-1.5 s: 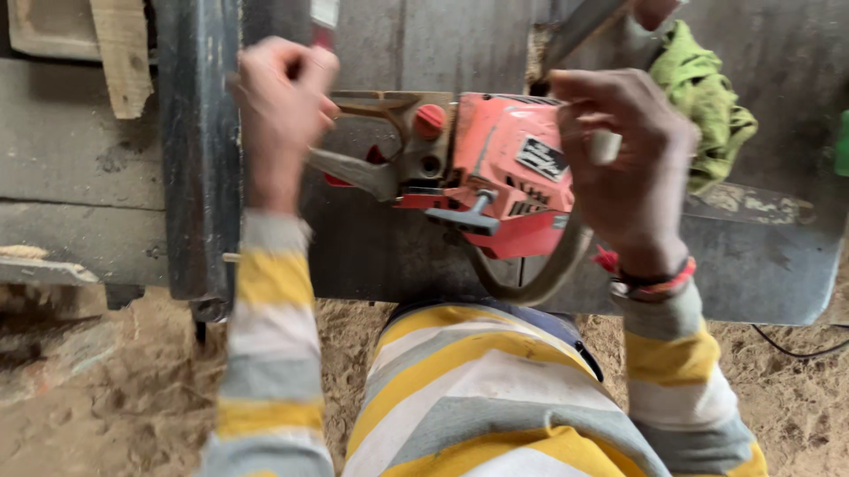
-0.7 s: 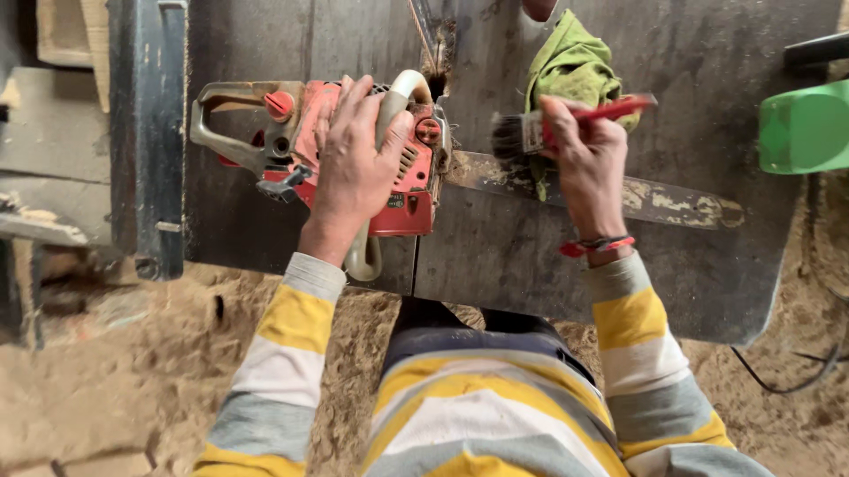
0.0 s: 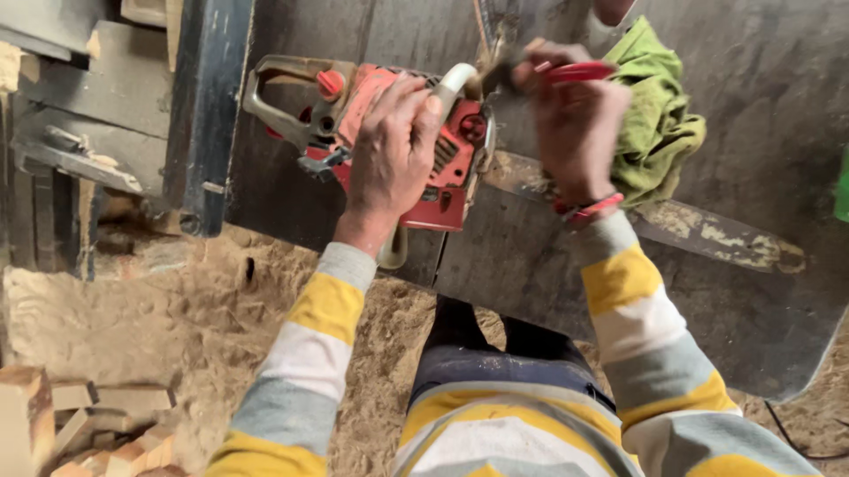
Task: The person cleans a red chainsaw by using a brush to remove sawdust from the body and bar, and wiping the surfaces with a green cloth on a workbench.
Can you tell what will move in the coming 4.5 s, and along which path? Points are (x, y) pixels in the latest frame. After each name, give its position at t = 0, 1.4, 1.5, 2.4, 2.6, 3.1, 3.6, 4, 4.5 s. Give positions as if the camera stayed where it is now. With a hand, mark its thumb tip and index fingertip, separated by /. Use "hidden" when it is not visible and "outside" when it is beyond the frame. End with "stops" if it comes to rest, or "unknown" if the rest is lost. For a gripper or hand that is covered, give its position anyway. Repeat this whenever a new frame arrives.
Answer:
red chainsaw: (424, 148) (428, 150) (427, 138) (435, 148) (433, 145) (435, 133) (433, 130) (442, 136) (440, 132)
red-handled paintbrush: (544, 76) (522, 146) (597, 71) (588, 69) (504, 148) (505, 200) (496, 192) (530, 135) (531, 135)
left hand: (434, 100)/(428, 89) (458, 104)/(455, 90) (462, 116)/(460, 92) (467, 108)/(456, 91) (463, 100)/(455, 87) (456, 95)/(449, 84) (445, 85)/(443, 81) (419, 76)/(438, 72) (417, 77)/(435, 71)
right hand: (559, 62)/(535, 59) (502, 146)/(501, 141) (541, 110)/(537, 119) (565, 63)/(566, 52) (505, 146)/(513, 150) (487, 199)/(479, 181) (472, 196)/(468, 186) (515, 112)/(519, 98) (507, 128)/(512, 113)

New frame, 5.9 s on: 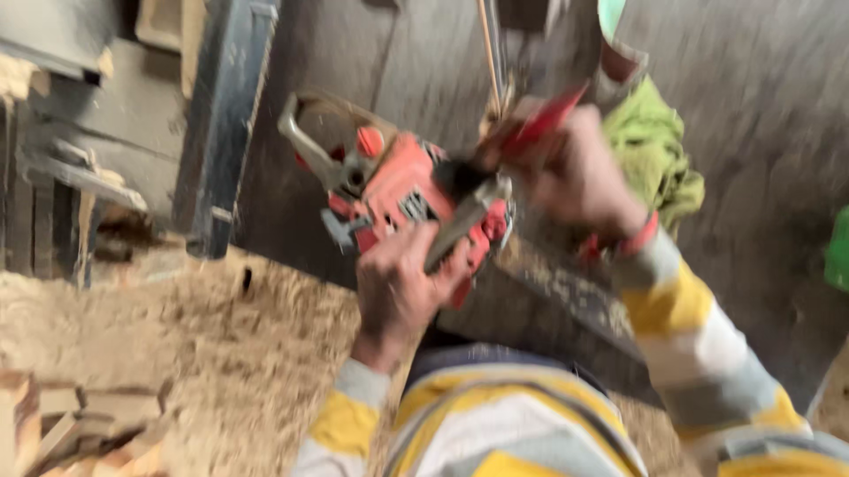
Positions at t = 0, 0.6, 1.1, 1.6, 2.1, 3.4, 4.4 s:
red chainsaw: (438, 212) (470, 224) (456, 243) (455, 238) (448, 252) (447, 242) (440, 245)
red-handled paintbrush: (511, 140) (577, 223) (588, 241) (540, 233) (603, 218) (597, 251) (550, 307)
left hand: (462, 249)/(436, 250) (502, 231)/(477, 188) (494, 213)/(482, 195) (488, 212)/(484, 196) (493, 226)/(480, 203) (489, 215)/(470, 193) (485, 209)/(463, 195)
right hand: (519, 155)/(507, 147) (574, 219)/(573, 211) (574, 253)/(562, 238) (550, 240)/(538, 226) (580, 215)/(586, 205) (567, 251)/(573, 239) (531, 300)/(534, 294)

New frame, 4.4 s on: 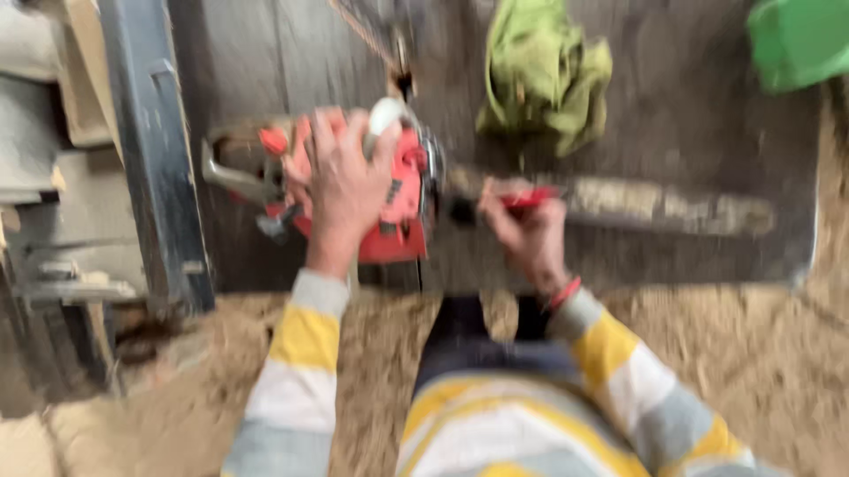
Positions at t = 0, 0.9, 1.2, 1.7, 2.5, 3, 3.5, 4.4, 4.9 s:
red chainsaw: (371, 186) (371, 185) (370, 190) (369, 182) (370, 164) (380, 172) (391, 160) (411, 148) (360, 160)
red-handled paintbrush: (501, 201) (486, 216) (484, 213) (506, 198) (486, 235) (514, 105) (565, 40) (545, 22) outside
left hand: (392, 133)/(374, 132) (396, 134)/(366, 132) (393, 135)/(365, 131) (392, 136)/(364, 132) (389, 119)/(357, 116) (391, 173)/(358, 141) (416, 113)/(384, 102) (433, 90)/(400, 79) (359, 116)/(333, 104)
right hand: (482, 203)/(483, 196) (470, 215)/(471, 200) (473, 216)/(475, 210) (478, 204)/(475, 194) (469, 241)/(469, 232) (489, 104)/(493, 95) (531, 58)/(532, 48) (520, 33)/(518, 24) outside

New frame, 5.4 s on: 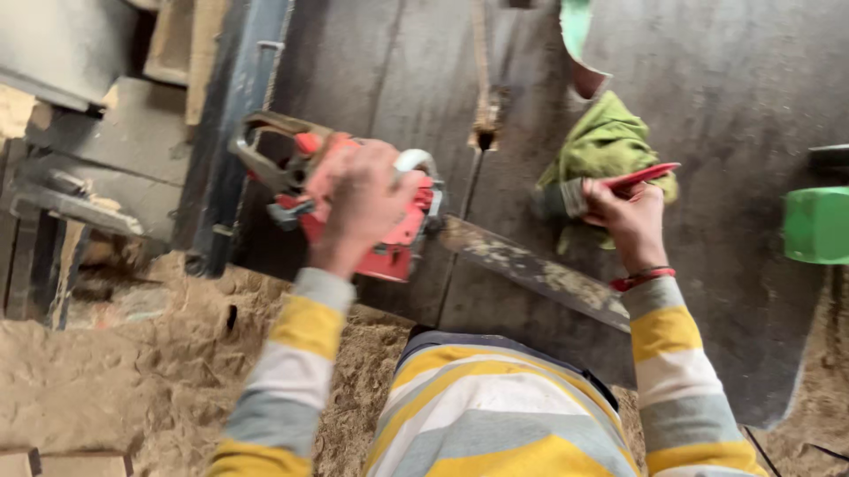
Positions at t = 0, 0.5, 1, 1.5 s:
red chainsaw: (378, 209) (338, 213) stops
red-handled paintbrush: (601, 187) (520, 187) (471, 159) (471, 159)
left hand: (410, 173)/(394, 162) (271, 184)/(268, 181) (436, 251)/(440, 241) (661, 311)/(661, 300)
right hand: (599, 177)/(597, 177) (530, 174)/(528, 175) (575, 228)/(580, 218) outside

